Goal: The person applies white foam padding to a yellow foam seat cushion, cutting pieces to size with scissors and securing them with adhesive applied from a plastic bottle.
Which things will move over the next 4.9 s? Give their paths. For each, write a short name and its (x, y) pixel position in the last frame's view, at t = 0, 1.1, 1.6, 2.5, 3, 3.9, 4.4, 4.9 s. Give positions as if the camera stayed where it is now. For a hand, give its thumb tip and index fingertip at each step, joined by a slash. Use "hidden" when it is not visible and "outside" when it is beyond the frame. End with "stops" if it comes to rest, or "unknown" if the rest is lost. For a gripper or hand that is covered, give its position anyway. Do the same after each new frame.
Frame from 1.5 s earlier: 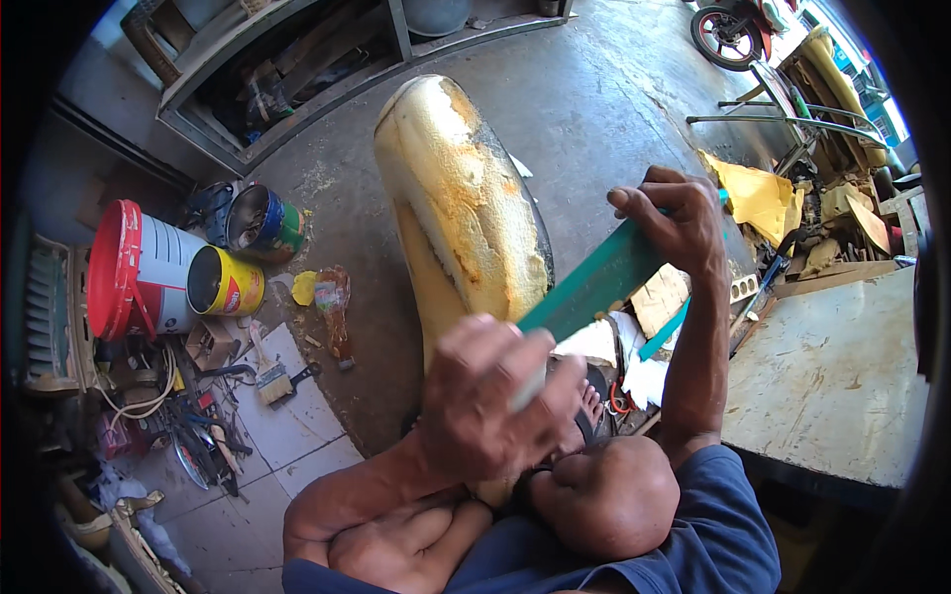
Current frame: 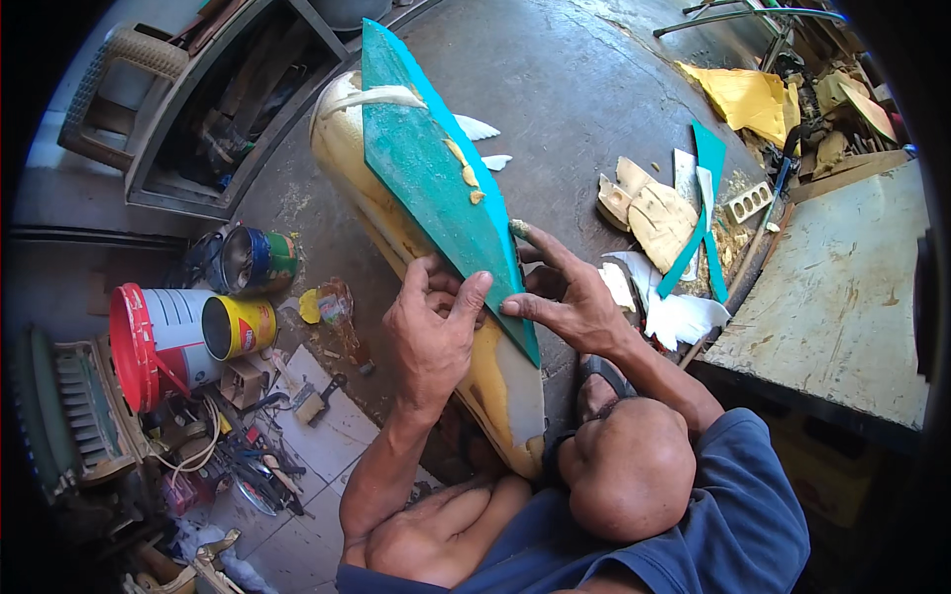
large teal foam panel: (443, 186) (441, 188) (434, 204) (490, 179) (590, 169) (602, 172) stops
plastic bottle of amber adhesive: (339, 316) (339, 316) (339, 316) (333, 330) (337, 307) (252, 352) (268, 343) (269, 358)
narrow teal foam strip: (715, 267) (715, 267) (715, 267) (715, 267) (715, 267) (715, 267) (715, 267) (708, 239)
left hand: (485, 277)/(456, 264) (503, 187)/(466, 127) (482, 190)/(441, 138) (329, 291)/(302, 294) (337, 309)/(339, 301) (196, 349)/(230, 332) (216, 335)/(247, 318) (216, 344)/(247, 326)
right hand: (506, 312)/(520, 227) (509, 327)/(521, 242) (506, 328)/(515, 243) (530, 279)/(550, 211) (599, 222)/(644, 174) (527, 207)/(525, 169) (691, 266)/(697, 269) (700, 250)/(712, 248)

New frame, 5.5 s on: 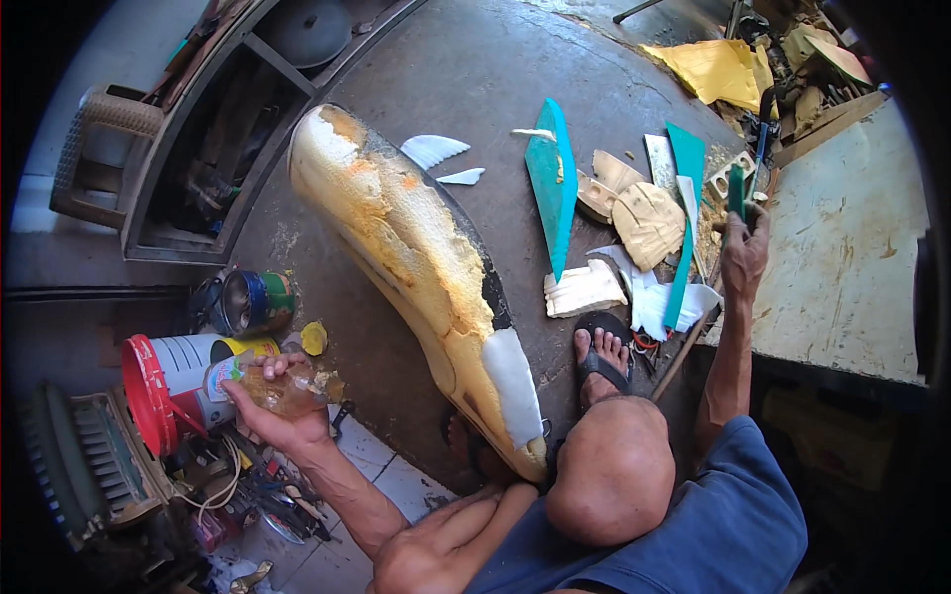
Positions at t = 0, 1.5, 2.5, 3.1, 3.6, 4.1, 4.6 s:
plastic bottle of amber adhesive: (272, 386) (249, 397) (274, 373) (261, 385) (253, 396) (275, 382) (283, 374)
narrow teal foam strip: (737, 196) (344, 243) (439, 318) (398, 400) (365, 357) (413, 294) (424, 225)
left hand: (220, 384)/(251, 364) (208, 405)/(241, 386) (228, 380)/(267, 356) (210, 407)/(250, 369) (221, 408)/(260, 390) (226, 389)/(264, 366) (234, 378)/(274, 355)
right hand: (730, 212)/(733, 205) (415, 227)/(380, 211) (519, 331)/(495, 321) (386, 373)/(378, 371) (430, 290)/(408, 285) (494, 273)/(475, 269) (489, 227)/(462, 215)

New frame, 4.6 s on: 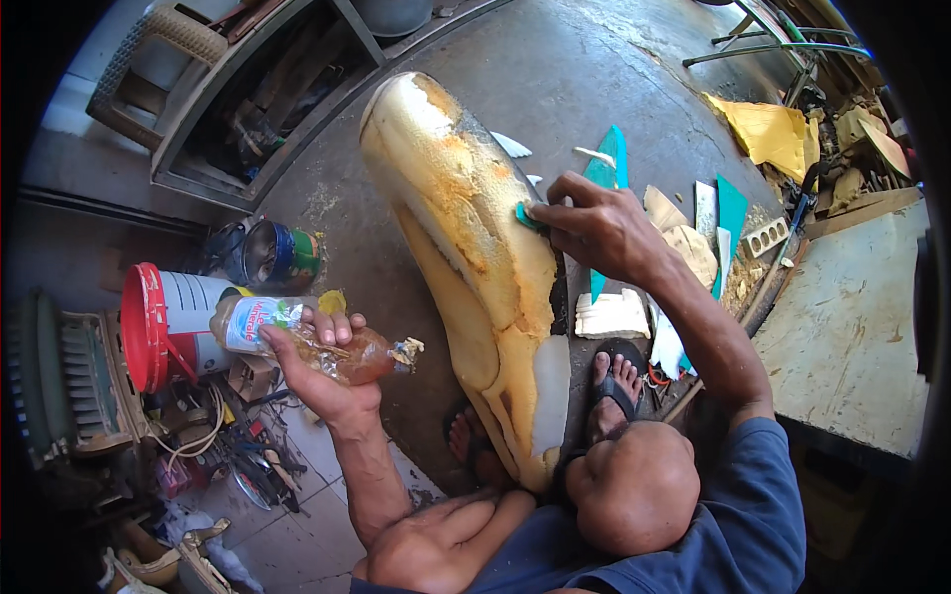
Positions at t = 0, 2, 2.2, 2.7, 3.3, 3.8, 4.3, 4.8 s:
plastic bottle of amber adhesive: (309, 337) (312, 331) (321, 325) (321, 332) (312, 338) (309, 338) (292, 349) hidden
narrow teal foam strip: (535, 217) (568, 266) (564, 330) (488, 118) (544, 269) (534, 381) (542, 317) (537, 179)
left hand: (258, 331)/(308, 316) (272, 328)/(321, 310) (280, 324)/(331, 305) (280, 333)/(333, 315) (267, 339)/(326, 334) (255, 343)/(310, 312) (250, 357)/(305, 330) unknown
right hand: (557, 236)/(535, 218) (589, 284)/(572, 269) (592, 330)/(572, 317) (500, 130)/(483, 120) (568, 256)/(546, 248) (493, 346)/(476, 329) (515, 294)/(483, 278) (485, 160)/(469, 151)

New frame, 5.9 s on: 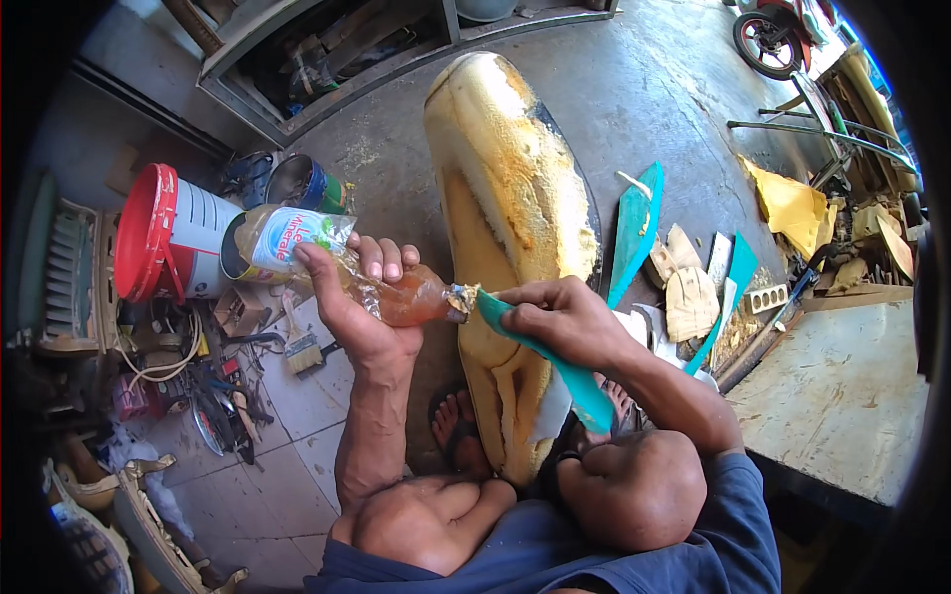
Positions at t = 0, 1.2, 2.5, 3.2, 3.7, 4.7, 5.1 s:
plastic bottle of amber adhesive: (349, 266) (358, 276) (341, 266) (338, 262) (371, 263) (380, 266) (388, 262)
narrow teal foam strip: (553, 361) (569, 337) (564, 307) (563, 212) (615, 51) (649, 188) (641, 267)
left hand: (291, 251)/(355, 241) (311, 256)/(364, 254) (293, 247)/(352, 240) (286, 255)/(351, 256) (320, 245)/(380, 243) (328, 244)/(389, 245) (339, 236)/(397, 241)
right hand: (514, 316)/(497, 303) (591, 345)/(576, 322) (564, 320)/(553, 296) (559, 186)/(533, 172) (525, 51)/(510, 52) (630, 184)/(603, 173) (640, 279)/(612, 258)

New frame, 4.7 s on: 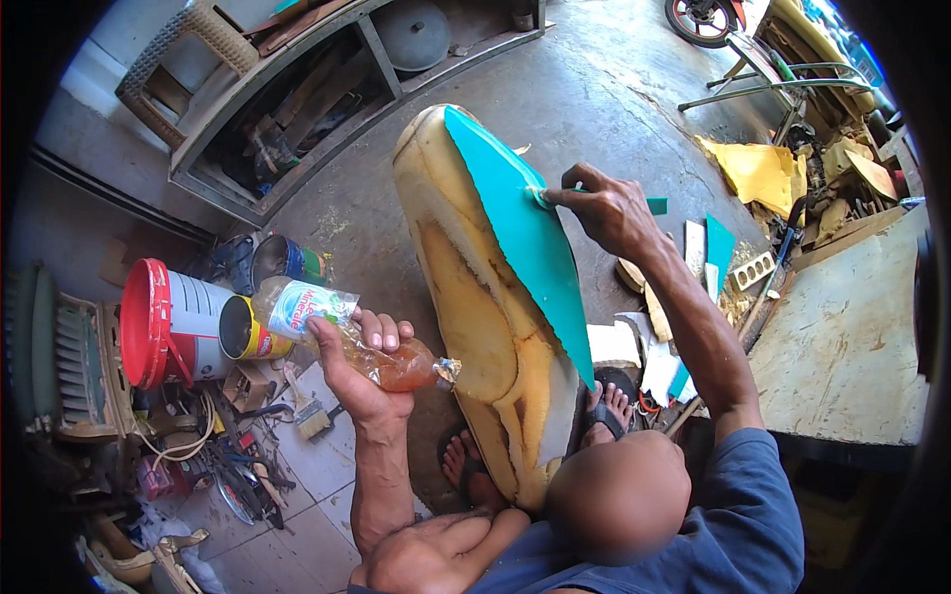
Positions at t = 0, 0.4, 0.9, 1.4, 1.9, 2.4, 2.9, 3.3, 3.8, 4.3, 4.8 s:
narrow teal foam strip: (594, 202) (601, 281) (596, 374) (515, 393) (502, 379) (452, 89) (488, 178) (550, 283) (588, 370) (535, 124) (565, 286)
left hand: (301, 324)/(355, 316) (309, 317)/(361, 311) (305, 312)/(360, 307) (273, 335)/(335, 312) (290, 347)/(353, 328) (301, 333)/(355, 321) (305, 331)/(361, 324) (306, 328)/(360, 317) (314, 322)/(368, 313) (308, 329)/(364, 321) (305, 322)/(356, 317)
right hand: (576, 202)/(546, 199) (605, 293)/(569, 281) (600, 393)/(574, 377) (490, 373)/(481, 366) (493, 349)/(464, 344) (460, 91)/(448, 83) (502, 169)/(485, 173) (585, 275)/(552, 276) (611, 385)/(588, 366) (501, 118)/(487, 111) (595, 290)/(566, 281)

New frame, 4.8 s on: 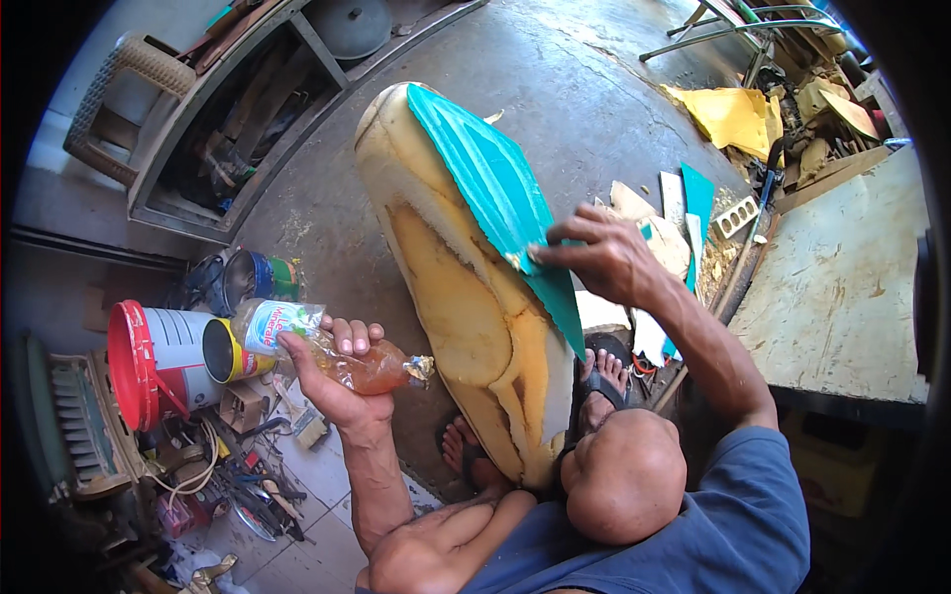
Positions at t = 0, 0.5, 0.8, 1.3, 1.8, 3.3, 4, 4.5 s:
plastic bottle of amber adhesive: (327, 346) (320, 351) (319, 357) (320, 341) (298, 361) (312, 348) stops
narrow teal foam strip: (538, 258) (524, 134) (500, 158) (536, 352) (474, 339) (495, 133) (508, 163) (490, 183)
left hand: (274, 338)/(324, 324) (275, 339)/(326, 326) (268, 350)/(317, 336) (258, 340)/(313, 317) (261, 370)/(308, 333) (274, 348)/(324, 330) (262, 357)/(311, 335) (268, 349)/(324, 335)
right hand: (571, 259)/(537, 254) (506, 141)/(483, 132) (519, 168)/(499, 159) (551, 363)/(530, 351) (461, 312)/(441, 307) (519, 133)/(495, 133) (526, 165)/(501, 163) (520, 193)/(493, 194)

